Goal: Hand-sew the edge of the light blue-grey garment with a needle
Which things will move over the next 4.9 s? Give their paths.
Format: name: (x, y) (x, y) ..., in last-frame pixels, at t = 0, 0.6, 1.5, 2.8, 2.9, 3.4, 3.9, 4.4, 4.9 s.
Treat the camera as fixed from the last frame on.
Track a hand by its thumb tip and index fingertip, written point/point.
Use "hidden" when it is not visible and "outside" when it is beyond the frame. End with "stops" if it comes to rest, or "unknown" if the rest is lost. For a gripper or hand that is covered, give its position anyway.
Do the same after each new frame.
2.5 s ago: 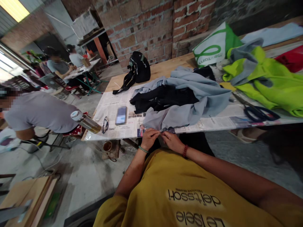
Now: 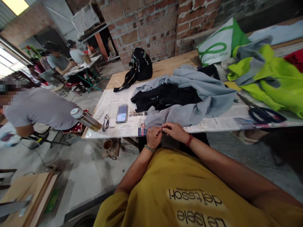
sewing needle with thread: hidden hidden (164, 128) (168, 115) (170, 112) (175, 113) hidden hidden hidden
right hand: (163, 129)/(161, 129) (163, 129)/(164, 132) (163, 126)/(164, 127) (169, 113)/(168, 116) (172, 112)/(170, 114) (177, 112)/(175, 113) (177, 115)/(174, 113) (166, 125)/(161, 125) (165, 128)/(161, 128)

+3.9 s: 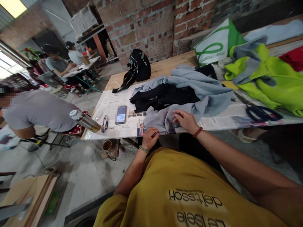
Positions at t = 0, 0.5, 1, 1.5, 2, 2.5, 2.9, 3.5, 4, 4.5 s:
right hand: (175, 114)/(172, 113) (164, 125)/(160, 125) (164, 128)/(159, 128) (165, 128)/(160, 129) stops

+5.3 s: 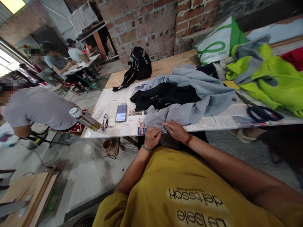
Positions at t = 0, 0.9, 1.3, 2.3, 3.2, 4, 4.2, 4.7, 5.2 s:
light blue-grey garment: (202, 102) (202, 102) (201, 102) (201, 102) (197, 93) (184, 87) (185, 86) (190, 89) (190, 87)
left hand: (159, 132)/(161, 132) (157, 133)/(160, 133) (158, 134)/(161, 133) (159, 133)/(161, 133) (159, 114)/(162, 113) (157, 105)/(161, 104) (156, 103)/(159, 103) stops
right hand: (166, 126)/(161, 126) (167, 126)/(162, 126) (167, 125)/(162, 124) (164, 129)/(158, 129) (159, 106)/(162, 111) (155, 99)/(160, 105) (155, 101)/(159, 106) (157, 103)/(160, 108) (160, 104)/(159, 103)

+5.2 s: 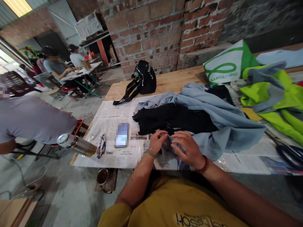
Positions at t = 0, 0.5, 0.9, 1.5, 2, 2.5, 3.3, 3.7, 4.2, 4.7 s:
sewing needle with thread: hidden hidden hidden hidden (176, 126) (182, 122) hidden hidden hidden hidden
right hand: (174, 144)/(173, 142) (180, 138)/(177, 139) (170, 143)/(167, 141) (173, 133)/(170, 133) (178, 124)/(176, 125) (183, 118)/(179, 120) (173, 142)/(167, 141) (172, 143)/(166, 143) (171, 141)/(170, 145) (172, 142)/(169, 141)

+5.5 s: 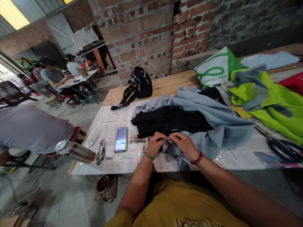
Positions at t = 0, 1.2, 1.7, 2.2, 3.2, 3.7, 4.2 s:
right hand: (170, 136)/(169, 138) (176, 122)/(175, 125) (178, 132)/(172, 134) (178, 130)/(172, 131) (179, 127)/(175, 127) (179, 127)/(176, 128) (180, 126)/(177, 128)

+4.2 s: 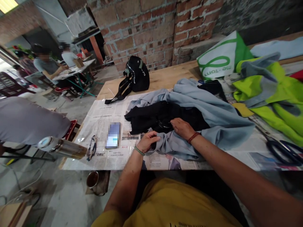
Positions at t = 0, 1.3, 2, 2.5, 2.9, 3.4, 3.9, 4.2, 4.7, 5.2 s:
light blue-grey garment: (211, 122) (203, 125) (199, 127) stops
sewing needle with thread: hidden (174, 115) hidden hidden (159, 137) (159, 136) (160, 140) (159, 139) hidden hidden
left hand: (161, 138)/(160, 137) (157, 140)/(157, 138) (152, 141)/(152, 138) (153, 141)/(154, 139) (155, 143)/(156, 141) (155, 143)/(156, 141) (155, 145)/(157, 142) (156, 144)/(156, 142) (153, 139)/(154, 138) (150, 135)/(148, 136)
right hand: (173, 124)/(171, 125) (174, 116)/(171, 115) (162, 136)/(157, 137) (160, 139)/(155, 140) (158, 138)/(158, 133) (160, 136)/(161, 132) (161, 137)/(161, 137) (157, 136)/(161, 140) (155, 137)/(156, 141) (154, 150)/(155, 153)

